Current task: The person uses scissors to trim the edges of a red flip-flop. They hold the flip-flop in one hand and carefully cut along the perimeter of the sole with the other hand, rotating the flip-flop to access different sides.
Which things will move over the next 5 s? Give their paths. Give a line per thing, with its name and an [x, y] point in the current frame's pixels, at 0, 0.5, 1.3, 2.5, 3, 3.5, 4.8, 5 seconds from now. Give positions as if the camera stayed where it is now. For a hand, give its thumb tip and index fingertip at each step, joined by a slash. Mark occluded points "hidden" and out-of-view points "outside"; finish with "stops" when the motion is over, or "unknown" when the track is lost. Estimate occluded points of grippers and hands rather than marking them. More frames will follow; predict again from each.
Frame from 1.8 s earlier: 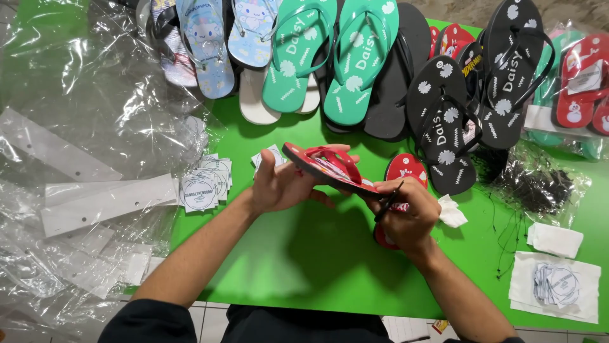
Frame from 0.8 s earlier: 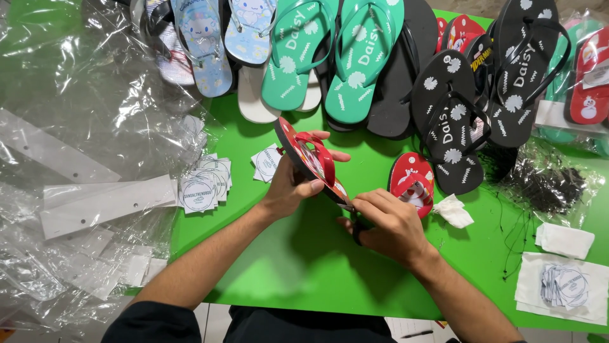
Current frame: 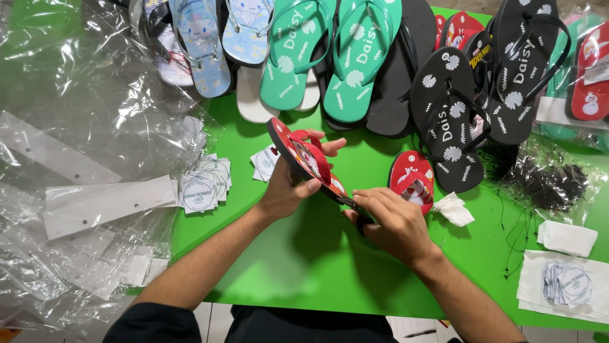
right hand: [349, 207]/[354, 201] [352, 203]/[357, 198] [353, 200]/[358, 196] [357, 200]/[359, 197] [355, 198]/[358, 193] [358, 197]/[360, 196] stops

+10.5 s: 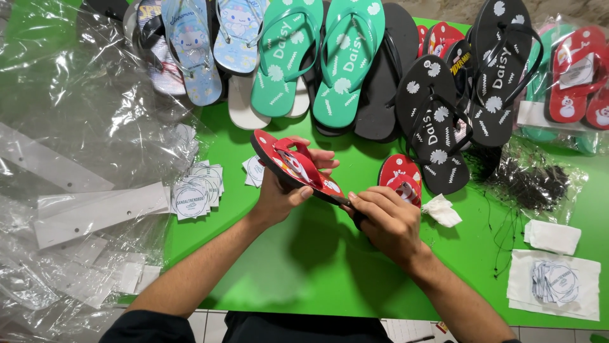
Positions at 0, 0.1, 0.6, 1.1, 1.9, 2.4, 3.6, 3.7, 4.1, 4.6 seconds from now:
left hand: [313, 192]/[307, 145] [315, 193]/[307, 145] [318, 195]/[311, 145] [317, 194]/[311, 145] [319, 201]/[313, 149] [324, 206]/[316, 149] [324, 207]/[317, 150] [324, 209]/[318, 152] stops
right hand: [350, 201]/[350, 201] [347, 203]/[350, 200] [349, 201]/[349, 200] [352, 201]/[351, 201] [340, 207]/[348, 201] [350, 204]/[347, 203] [341, 205]/[345, 203] [348, 203]/[347, 204] [339, 208]/[346, 203] [344, 206]/[346, 205]

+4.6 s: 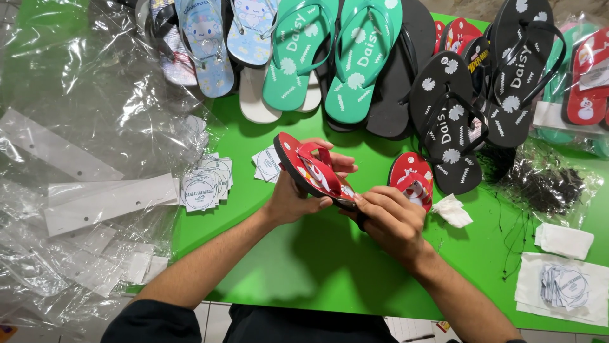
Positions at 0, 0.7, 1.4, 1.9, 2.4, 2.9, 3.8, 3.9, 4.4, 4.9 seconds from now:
red snowman flip-flop: [313, 171] [311, 171] [313, 173] [316, 177] [350, 197] [347, 205] [341, 175] [337, 177] [322, 171] [322, 172]
black-handled scissors: [358, 213] [356, 214] [358, 214] [364, 211] [408, 189] [396, 194] [378, 210] [382, 207] [371, 214] [360, 216]
left hand: [334, 208]/[329, 150] [334, 209]/[328, 148] [336, 210]/[330, 150] [332, 221]/[334, 146] [289, 223]/[361, 166] [330, 255]/[358, 181] [333, 199]/[336, 151] [333, 203]/[338, 188] [318, 179]/[319, 153] [316, 181]/[319, 152]
right hand: [352, 203]/[354, 202] [348, 206]/[355, 200] [358, 200]/[356, 202] [370, 199]/[363, 198] [410, 166]/[410, 173] [392, 173]/[394, 180] [356, 206]/[374, 192] [360, 201]/[378, 189] [346, 217]/[366, 200] [341, 220]/[358, 207]

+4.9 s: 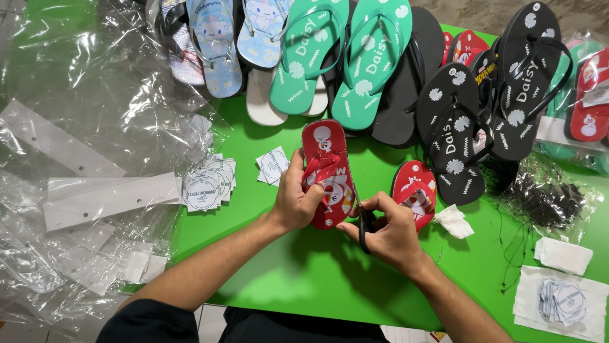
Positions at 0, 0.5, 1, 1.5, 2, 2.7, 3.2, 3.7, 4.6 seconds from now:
right hand: [344, 223]/[360, 210] [350, 218]/[362, 210] [348, 215]/[363, 214] [348, 216]/[363, 211] [349, 215]/[364, 211] [347, 217]/[364, 211] [349, 215]/[364, 209] stops

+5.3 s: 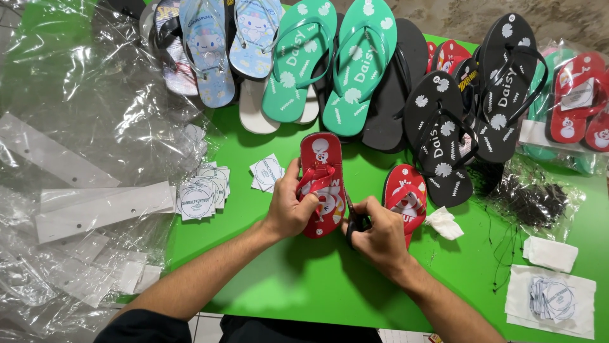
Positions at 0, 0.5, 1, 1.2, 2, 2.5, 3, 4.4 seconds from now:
red snowman flip-flop: [322, 185] [311, 175] stops
left hand: [315, 195]/[321, 166] [304, 185]/[310, 162] [306, 186]/[314, 165] [305, 186]/[312, 165] [305, 185]/[312, 165] [304, 183]/[310, 160] [308, 186]/[306, 159] [313, 189]/[309, 160]

